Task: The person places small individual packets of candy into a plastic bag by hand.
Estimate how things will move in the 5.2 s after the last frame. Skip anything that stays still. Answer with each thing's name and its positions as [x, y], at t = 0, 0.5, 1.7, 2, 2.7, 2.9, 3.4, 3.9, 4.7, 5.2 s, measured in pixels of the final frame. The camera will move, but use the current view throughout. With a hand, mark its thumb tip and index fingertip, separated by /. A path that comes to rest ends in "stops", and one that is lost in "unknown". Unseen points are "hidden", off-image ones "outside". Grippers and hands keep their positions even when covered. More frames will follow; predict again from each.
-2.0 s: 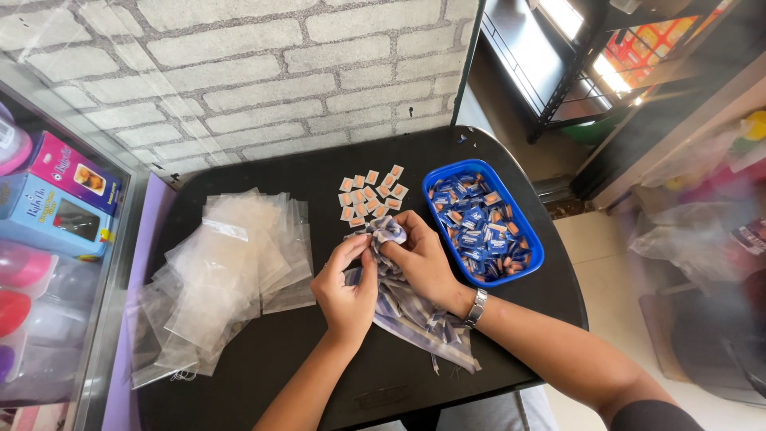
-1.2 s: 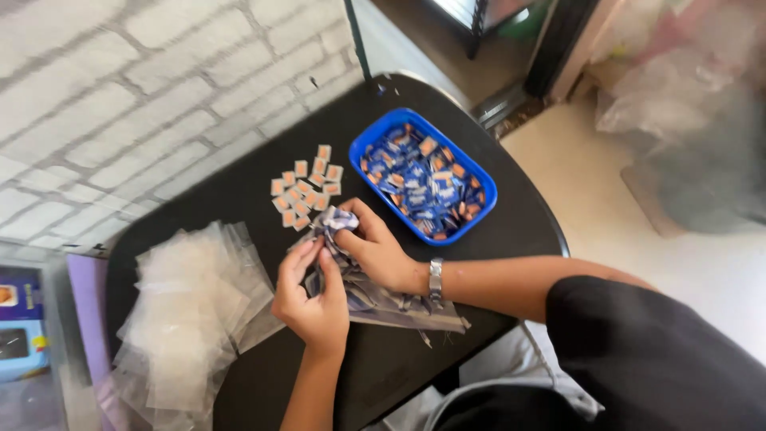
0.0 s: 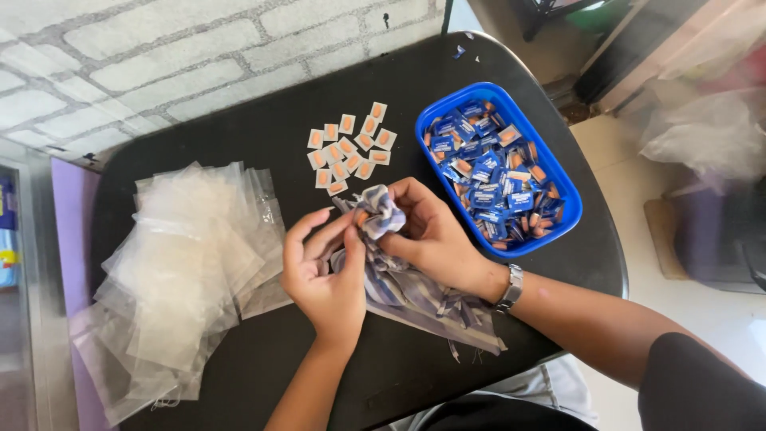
purple and white striped cloth: [413, 285] [401, 295] [413, 296] [406, 299] [407, 299] [401, 299] [396, 310] [377, 361] [379, 342] [374, 340]
small blue and orange candy packet: [360, 218] hidden hidden hidden [374, 226] [372, 236] [320, 207] [331, 199] [358, 194] [353, 186]
left hand: [353, 230]/[325, 212] [348, 231]/[340, 221] [373, 246]/[361, 213] [369, 248]/[358, 223] [376, 257]/[362, 231] [372, 265]/[357, 240] [311, 220]/[314, 206] [330, 215]/[331, 196] [373, 224]/[370, 208] [370, 222]/[364, 201]
right hand: [381, 239]/[380, 203] [375, 240]/[363, 219] [387, 224]/[371, 211] [390, 222]/[370, 211] [387, 224]/[375, 228] [388, 229]/[371, 243] [388, 272]/[378, 260] [376, 366]/[359, 358] [382, 369]/[380, 358] [381, 371]/[373, 358]

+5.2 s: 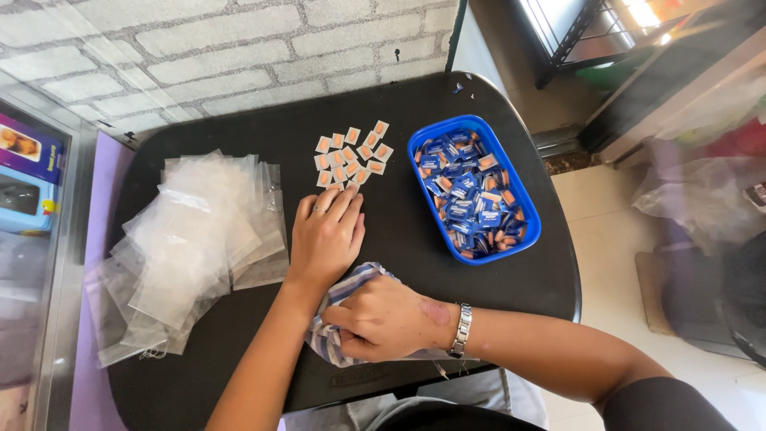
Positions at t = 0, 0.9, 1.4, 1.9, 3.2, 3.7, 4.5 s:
purple and white striped cloth: [347, 311] [360, 339] [369, 319] [384, 286] [383, 295] stops
small blue and orange candy packet: hidden hidden [368, 185] [341, 208] hidden hidden hidden
left hand: [360, 215]/[358, 196] [437, 182]/[442, 184] [371, 196]/[365, 160] [347, 219]/[324, 190] [341, 231]/[294, 183] [341, 224]/[301, 182] [336, 224]/[301, 184]
right hand: [348, 338]/[343, 326] [351, 340]/[330, 321] [358, 276]/[341, 259] [367, 221]/[370, 197] [353, 230]/[355, 213] [348, 234]/[349, 217] [356, 226]/[350, 208]

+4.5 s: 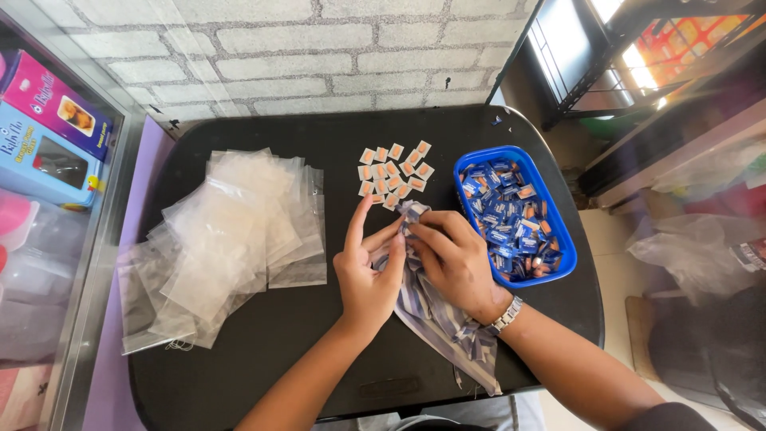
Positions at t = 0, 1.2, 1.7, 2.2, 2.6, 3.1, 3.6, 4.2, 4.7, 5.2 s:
purple and white striped cloth: [436, 309] [437, 301] [441, 302] [440, 301] [440, 304] [438, 305] [426, 289] stops
small blue and orange candy packet: hidden hidden hidden hidden hidden [415, 228] [374, 207] [364, 194] [357, 185] hidden
left hand: [400, 236]/[372, 194] [400, 229]/[385, 203] [414, 239]/[407, 208] [415, 238]/[408, 209] [406, 240]/[400, 204] [414, 242]/[407, 221] [370, 212]/[371, 210] [349, 197]/[349, 191] [352, 186]/[352, 182] [390, 176]/[388, 166]
right hand: [417, 240]/[417, 222] [419, 226]/[407, 216] [421, 227]/[409, 218] [426, 225]/[421, 216] [417, 240]/[423, 221] [429, 227]/[423, 227] [384, 319]/[383, 305] [382, 333]/[380, 318] [385, 335]/[386, 323] [384, 336]/[385, 324]

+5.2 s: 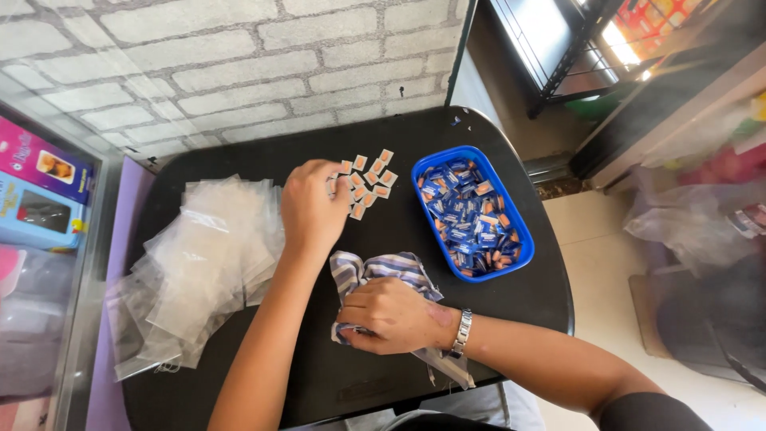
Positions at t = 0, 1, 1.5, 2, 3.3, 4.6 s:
purple and white striped cloth: [385, 290] [393, 323] [389, 295] [397, 297] [390, 287] [385, 289]
small blue and orange candy packet: hidden [369, 171] hidden hidden hidden [357, 218]
left hand: [343, 181]/[341, 172] [372, 187]/[373, 173] [356, 229]/[357, 214] [369, 242]/[370, 225] [359, 223]/[367, 225] [348, 214]/[349, 211]
right hand: [347, 334]/[347, 323] [350, 293]/[349, 282] [370, 236]/[366, 207] [379, 235]/[383, 219] [383, 223]/[387, 206] [373, 231]/[379, 206]

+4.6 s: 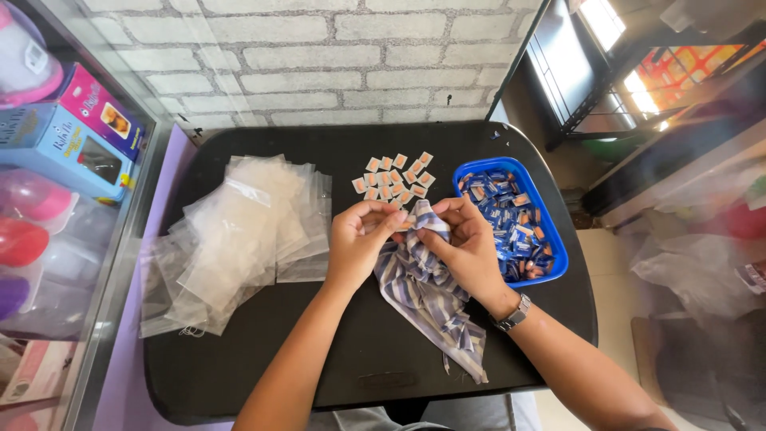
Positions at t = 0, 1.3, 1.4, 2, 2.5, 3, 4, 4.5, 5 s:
purple and white striped cloth: [429, 291] [431, 292] [431, 292] [424, 295] [439, 298] [437, 295] [431, 291] [430, 294] [433, 320]
small blue and orange candy packet: [407, 220] hidden hidden hidden hidden hidden [414, 216] [406, 217] [358, 169]
left hand: [400, 215]/[400, 213] [406, 221]/[406, 204] [406, 223]/[409, 205] [410, 231]/[416, 222] [424, 241]/[428, 225] [420, 234]/[423, 211] [415, 226]/[409, 212] [399, 219]/[402, 217] [355, 158]/[354, 155]
right hand: [422, 234]/[432, 211] [422, 235]/[431, 210] [423, 235]/[433, 210] [422, 239]/[431, 214] [436, 224]/[440, 214] [437, 227]/[438, 215] [427, 225]/[417, 219] [418, 233]/[415, 227] [395, 299]/[397, 286]

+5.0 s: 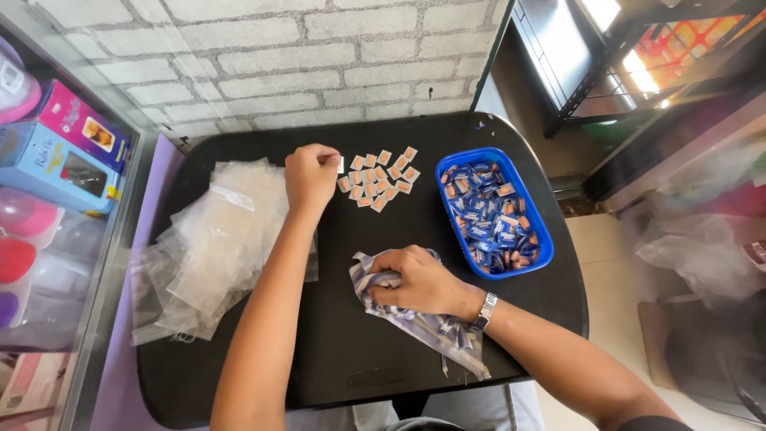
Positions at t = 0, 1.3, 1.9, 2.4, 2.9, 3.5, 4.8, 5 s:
purple and white striped cloth: [413, 311] [435, 321] [436, 320] [410, 282] [404, 290] [414, 293] stops
small blue and orange candy packet: hidden hidden hidden [365, 198] hidden hidden [381, 222] [382, 223]
left hand: [335, 154]/[333, 151] [457, 174]/[464, 174] [454, 180]/[456, 184] [369, 196]/[365, 186] [375, 229]/[379, 214] [383, 230]/[382, 213] [385, 231]/[376, 204] [383, 231]/[376, 209]
right hand: [374, 292]/[377, 279] [372, 300]/[366, 264] [375, 298]/[368, 263] [403, 219]/[408, 210] [389, 231]/[383, 208] [391, 231]/[397, 208] [401, 224]/[399, 204] [394, 232]/[393, 206]

